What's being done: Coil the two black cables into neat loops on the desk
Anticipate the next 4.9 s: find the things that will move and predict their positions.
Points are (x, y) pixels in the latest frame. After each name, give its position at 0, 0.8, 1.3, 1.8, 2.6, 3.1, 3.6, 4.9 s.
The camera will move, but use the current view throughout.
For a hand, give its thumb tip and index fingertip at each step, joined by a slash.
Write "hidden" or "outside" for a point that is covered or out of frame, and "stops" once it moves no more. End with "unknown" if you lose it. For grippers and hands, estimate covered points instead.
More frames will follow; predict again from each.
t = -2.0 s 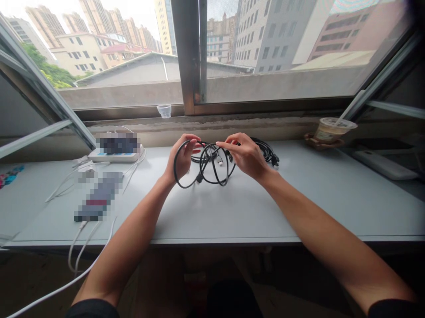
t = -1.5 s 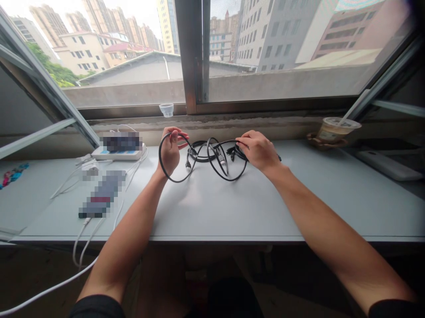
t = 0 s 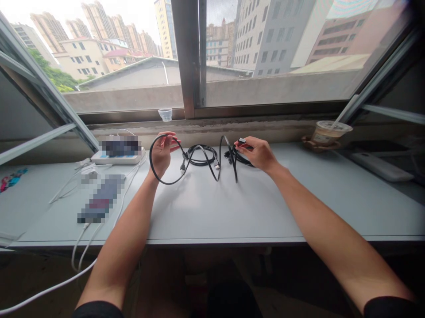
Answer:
black cable: (198, 161) (201, 161) (200, 162) (200, 161) (207, 173) (203, 167) (215, 174) (209, 154)
left hand: (172, 135)/(174, 136) (177, 138)/(175, 139) (178, 138)/(176, 140) (181, 139)/(178, 141) (198, 147)/(200, 159) (199, 144)/(210, 150) (217, 166)/(218, 158) (189, 156)/(192, 152)
right hand: (237, 148)/(235, 146) (235, 149)/(238, 146) (234, 152)/(235, 145) (233, 152)/(235, 147) (223, 162)/(218, 164) (225, 166)/(222, 165) (214, 174)/(215, 174) (239, 150)/(239, 152)

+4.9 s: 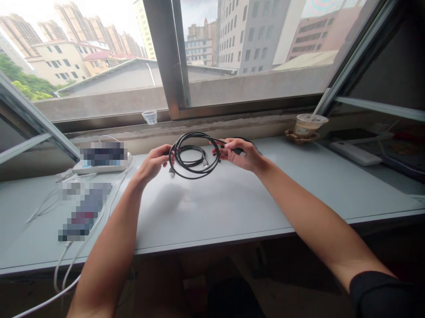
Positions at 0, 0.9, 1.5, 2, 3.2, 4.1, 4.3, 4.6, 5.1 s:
black cable: (195, 155) (201, 167) (196, 179) (195, 183) (192, 153) (184, 155) stops
black cable: (244, 146) (244, 146) (244, 146) (244, 146) (236, 142) (194, 175) (194, 172) (190, 167) (186, 164)
right hand: (224, 150)/(225, 152) (208, 148)/(205, 145) (202, 157)/(199, 152) unknown

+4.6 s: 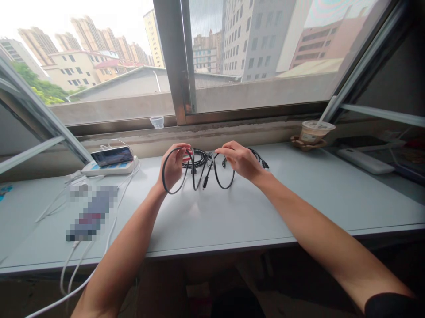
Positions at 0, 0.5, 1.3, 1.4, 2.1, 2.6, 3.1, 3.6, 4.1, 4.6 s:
black cable: (198, 171) (194, 168) (203, 173) (205, 173) (201, 180) (204, 176) (198, 175) stops
left hand: (186, 148)/(189, 148) (162, 141)/(166, 141) (185, 154)/(187, 149) (188, 156)/(190, 150) (204, 162)/(206, 162) (192, 160)/(193, 144) (175, 149)/(175, 143) (178, 151)/(171, 150) stops
right hand: (226, 155)/(215, 153) (238, 151)/(229, 153) (227, 153)/(231, 161) (224, 154)/(232, 163) (220, 157)/(221, 161) (224, 152)/(222, 151) (224, 153)/(226, 151) stops

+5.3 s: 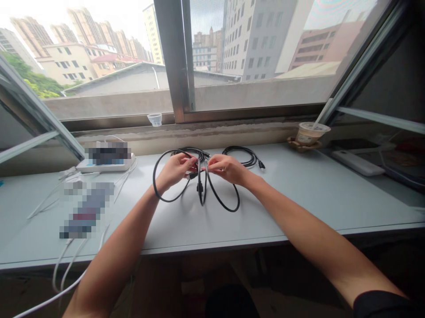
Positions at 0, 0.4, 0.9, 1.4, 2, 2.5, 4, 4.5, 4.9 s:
black cable: (198, 179) (197, 178) (190, 180) (198, 162) (205, 174) (208, 173) (190, 160) (192, 156) (190, 154)
black cable: (240, 157) (240, 157) (240, 157) (240, 157) (240, 157) (240, 157) (235, 156) (235, 160) (225, 166)
left hand: (201, 160)/(196, 162) (204, 163)/(201, 159) (198, 164)/(204, 157) (179, 151)/(177, 159) (200, 160)/(198, 167) (193, 162)/(195, 163) (185, 149)/(188, 147) (186, 152)/(187, 148) (191, 146)/(189, 139)
right hand: (208, 172)/(202, 173) (202, 181)/(205, 180) (211, 172)/(217, 178) (219, 157)/(217, 151) (209, 156)/(210, 155) (214, 152)/(208, 150) (236, 149)/(236, 142) (238, 150)/(235, 148) (224, 150)/(223, 150)

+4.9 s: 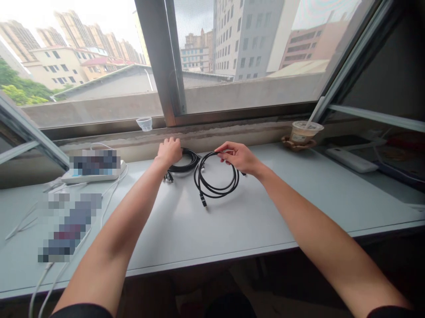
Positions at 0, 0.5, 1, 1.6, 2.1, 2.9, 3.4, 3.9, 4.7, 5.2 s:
black cable: (183, 160) (170, 168) stops
black cable: (217, 175) (184, 193) (187, 189) (182, 179) (178, 180) (175, 180) (176, 179) (175, 180) (173, 186) (179, 196)
left hand: (183, 151)/(182, 144) (193, 171)/(196, 164) (184, 164)/(186, 163) (141, 150)/(144, 150) (148, 152)/(148, 150) (157, 153)/(158, 146) (160, 155)/(157, 147) (158, 154)/(156, 149) (166, 155)/(165, 155) (194, 182)/(191, 165)
right hand: (217, 156)/(217, 154) (197, 172)/(199, 167) (211, 164)/(199, 161) (230, 156)/(227, 154) (223, 152)/(229, 151) (219, 157)/(222, 152) (220, 158)/(222, 150) (219, 158)/(222, 149) (212, 167)/(207, 166) (201, 183)/(195, 184)

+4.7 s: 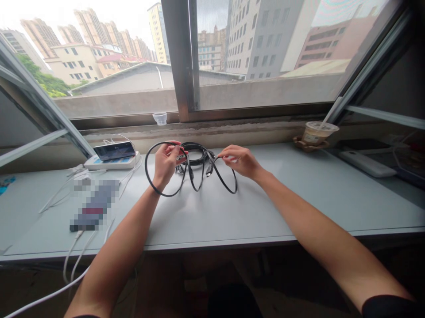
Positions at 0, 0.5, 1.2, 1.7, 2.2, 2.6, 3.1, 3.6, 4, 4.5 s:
black cable: (193, 154) (193, 154) (193, 154) (193, 154) (193, 154) (193, 154) (193, 154) (192, 151) (195, 153) (205, 173)
black cable: (191, 170) (197, 178) (202, 167) (204, 160) (208, 178) (214, 182) (236, 158) stops
left hand: (181, 146)/(179, 146) (206, 172)/(203, 157) (188, 157)/(191, 147) (196, 163)/(189, 155) (201, 155)/(205, 154) (202, 166)/(207, 163) (182, 147)/(182, 146) (180, 151)/(180, 148) (190, 148)/(191, 144) (209, 166)/(214, 161)
right hand: (223, 160)/(218, 159) (211, 174)/(206, 175) (228, 155)/(233, 163) (217, 163)/(216, 142) (211, 155)/(209, 158) (213, 162)/(210, 164) (248, 140)/(249, 134) (230, 164)/(227, 159) (229, 160)/(224, 155) (216, 161)/(214, 156)

